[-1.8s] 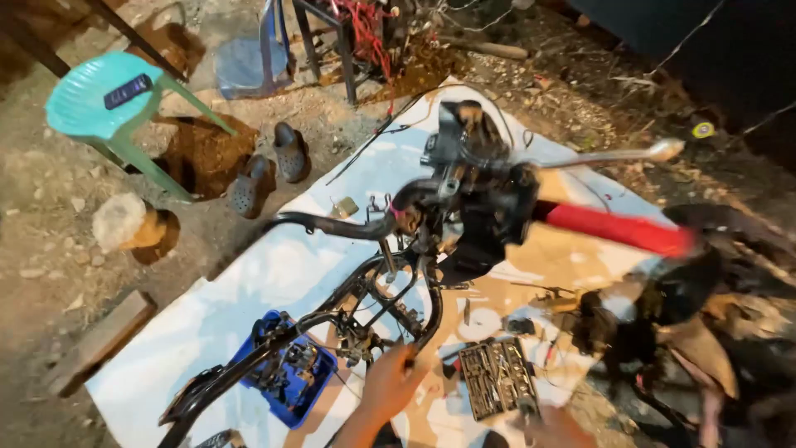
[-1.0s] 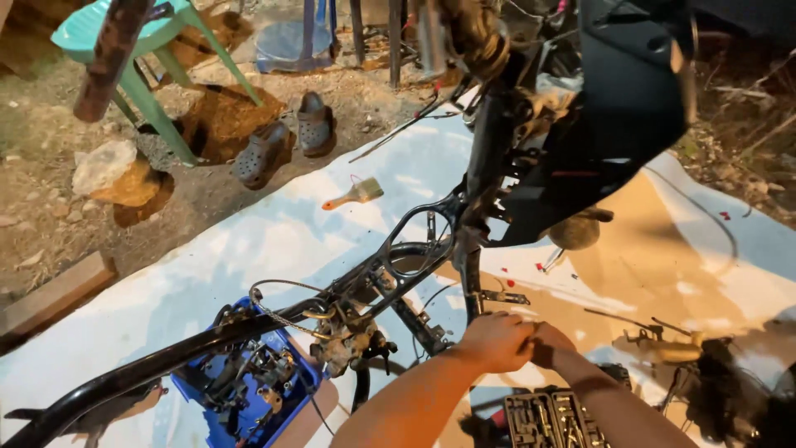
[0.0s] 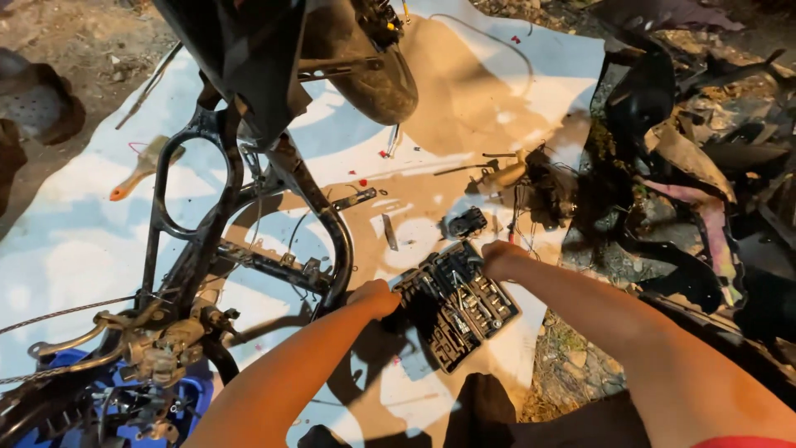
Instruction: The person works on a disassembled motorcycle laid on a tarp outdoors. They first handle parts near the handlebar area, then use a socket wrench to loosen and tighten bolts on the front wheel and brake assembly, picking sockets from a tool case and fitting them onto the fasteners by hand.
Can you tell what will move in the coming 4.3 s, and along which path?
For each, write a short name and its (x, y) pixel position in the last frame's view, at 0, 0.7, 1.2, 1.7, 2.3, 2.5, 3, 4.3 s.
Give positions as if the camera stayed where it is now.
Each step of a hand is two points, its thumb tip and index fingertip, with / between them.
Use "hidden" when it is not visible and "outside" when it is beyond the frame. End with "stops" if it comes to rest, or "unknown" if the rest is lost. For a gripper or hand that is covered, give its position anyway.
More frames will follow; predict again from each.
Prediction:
ratchet wrench with black and red handle: hidden hidden (477, 311) (476, 247) (427, 191) (410, 178) (385, 199) (372, 196)
chrome socket: hidden hidden hidden (422, 261) (364, 200) (343, 196) (334, 195) (345, 172)
left hand: (401, 297)/(384, 302) (397, 285)/(395, 295) (400, 263)/(393, 266) (427, 269)/(423, 255) (365, 207)/(364, 194) (331, 198)/(348, 185) (331, 206)/(328, 168) (335, 195)/(313, 159)
right hand: (487, 270)/(487, 264) (484, 260)/(485, 254) (490, 331)/(501, 312) (461, 271)/(456, 266) (409, 177)/(392, 196) (410, 141)/(383, 176) (381, 176)/(373, 195) (389, 156)/(372, 185)

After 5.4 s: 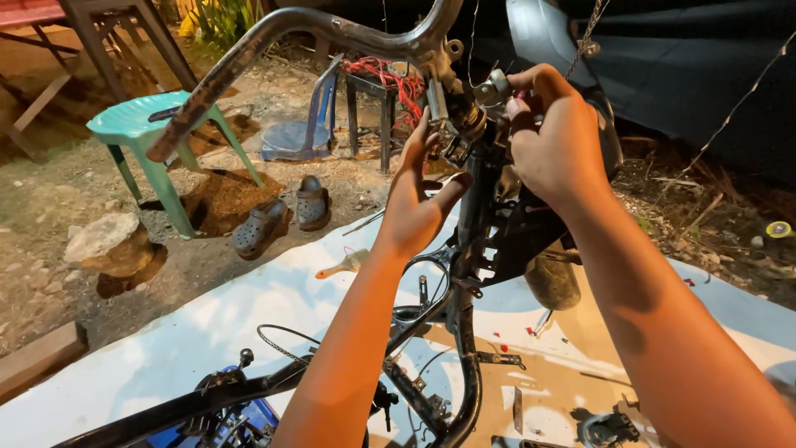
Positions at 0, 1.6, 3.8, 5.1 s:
ratchet wrench with black and red handle: (517, 105) (499, 107) hidden (498, 124)
motorcycle handlebar with red grip and front wheel assembly: (423, 44) (429, 34) (444, 51) (449, 55)
left hand: (465, 183)/(430, 110) outside (454, 14)/(422, 39) (446, 26)/(422, 65)
right hand: (510, 105)/(510, 94) (496, 124)/(498, 91) (483, 42)/(483, 44) (488, 121)/(486, 105)

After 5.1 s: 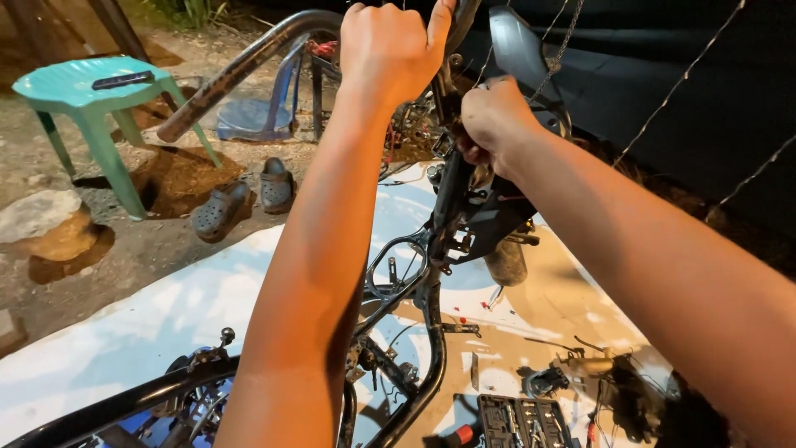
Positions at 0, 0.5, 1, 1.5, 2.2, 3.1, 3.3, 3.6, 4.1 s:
motorcycle handlebar with red grip and front wheel assembly: (442, 31) (440, 34) (439, 36) (453, 15) (458, 103) (459, 76) (462, 69) (460, 69) (457, 82)
right hand: (474, 102)/(472, 85) (476, 101)/(469, 109) (499, 130)/(493, 133) (485, 127)/(498, 137) (478, 207)/(474, 227) (485, 177)/(461, 196) (483, 198)/(462, 213) (484, 210)/(465, 225) (477, 231)/(464, 233)

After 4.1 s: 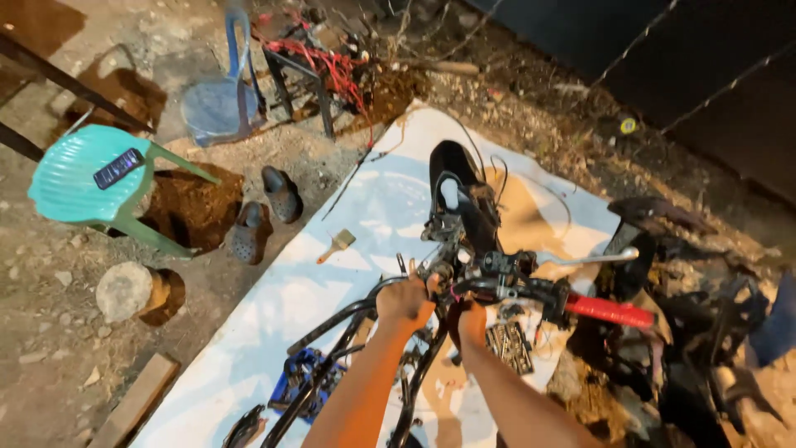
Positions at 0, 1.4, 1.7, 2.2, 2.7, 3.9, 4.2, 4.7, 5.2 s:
motorcycle handlebar with red grip and front wheel assembly: (445, 294) (442, 309) (443, 311) (442, 305) (444, 304) (450, 302) (448, 302) (449, 297) (441, 299)
left hand: (433, 282)/(412, 290) (444, 278)/(419, 300) (445, 278)/(422, 288) (442, 274)/(422, 290) (443, 273)/(423, 288) (448, 270)/(425, 286) (447, 268)/(426, 285) (448, 265)/(426, 282) (440, 267)/(419, 281)
right hand: (462, 304)/(454, 308) (450, 316)/(450, 311) (448, 315)/(450, 316) (451, 310)/(447, 306) (448, 298)/(445, 303) stops

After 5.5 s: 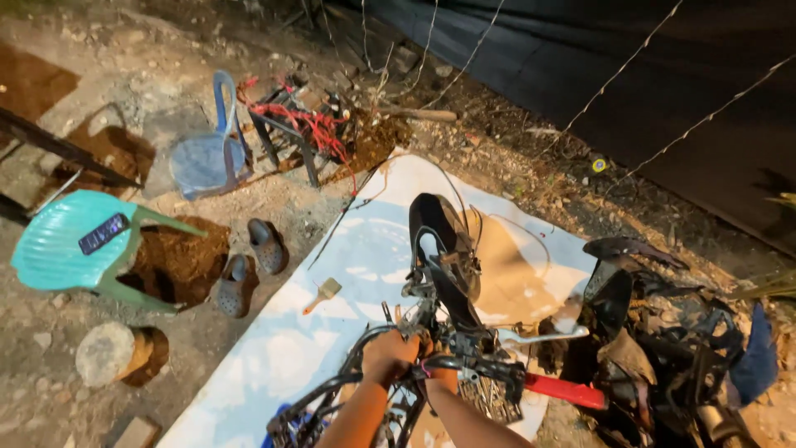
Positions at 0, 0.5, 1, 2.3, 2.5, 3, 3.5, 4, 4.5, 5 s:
ratchet wrench with black and red handle: hidden hidden hidden hidden hidden hidden hidden (513, 417) outside outside
chrome socket: hidden hidden hidden hidden hidden hidden hidden (490, 402) outside outside
motorcycle handlebar with red grip and front wheel assembly: (418, 368) (418, 364) (421, 361) (422, 367) (424, 366) (421, 363) (418, 350) (418, 348) (432, 359) (432, 359)
left hand: (416, 334)/(399, 346) (422, 330)/(406, 341) (430, 326)/(414, 339) (430, 331)/(417, 354) (430, 331)/(416, 346) (428, 330)/(414, 352) (425, 325)/(407, 342) (422, 326)/(405, 336) outside outside
right hand: (425, 347)/(427, 360) (415, 358)/(420, 347) (417, 357)/(422, 351) (420, 365)/(425, 364) (420, 361)/(425, 360) (418, 352)/(426, 342) (466, 332)/(461, 333) (504, 378)/(503, 392) outside outside

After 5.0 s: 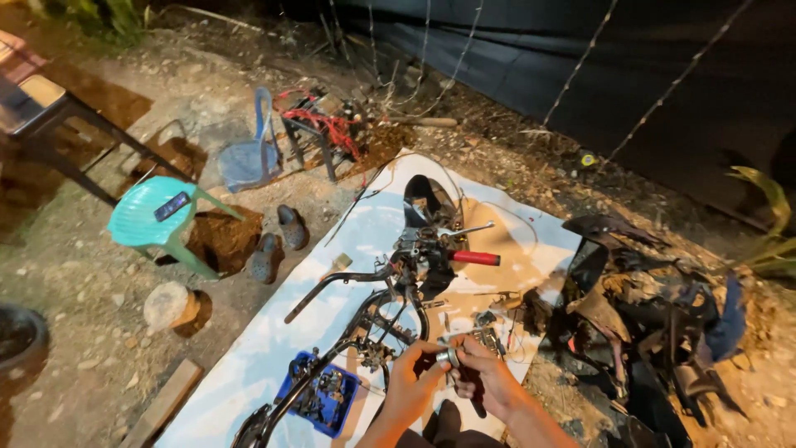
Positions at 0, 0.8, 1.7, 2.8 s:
ratchet wrench with black and red handle: (468, 376) (595, 422) (696, 316) (598, 93)
chrome socket: (445, 357) (482, 376) (608, 264) (539, 93)
left hand: (446, 364)/(444, 356) (491, 381)/(492, 377) (625, 263)/(614, 269) (538, 89)/(539, 94)
right hand: (459, 351)/(453, 349) (615, 385)/(603, 389) (702, 289)/(685, 280) (591, 79)/(584, 81)

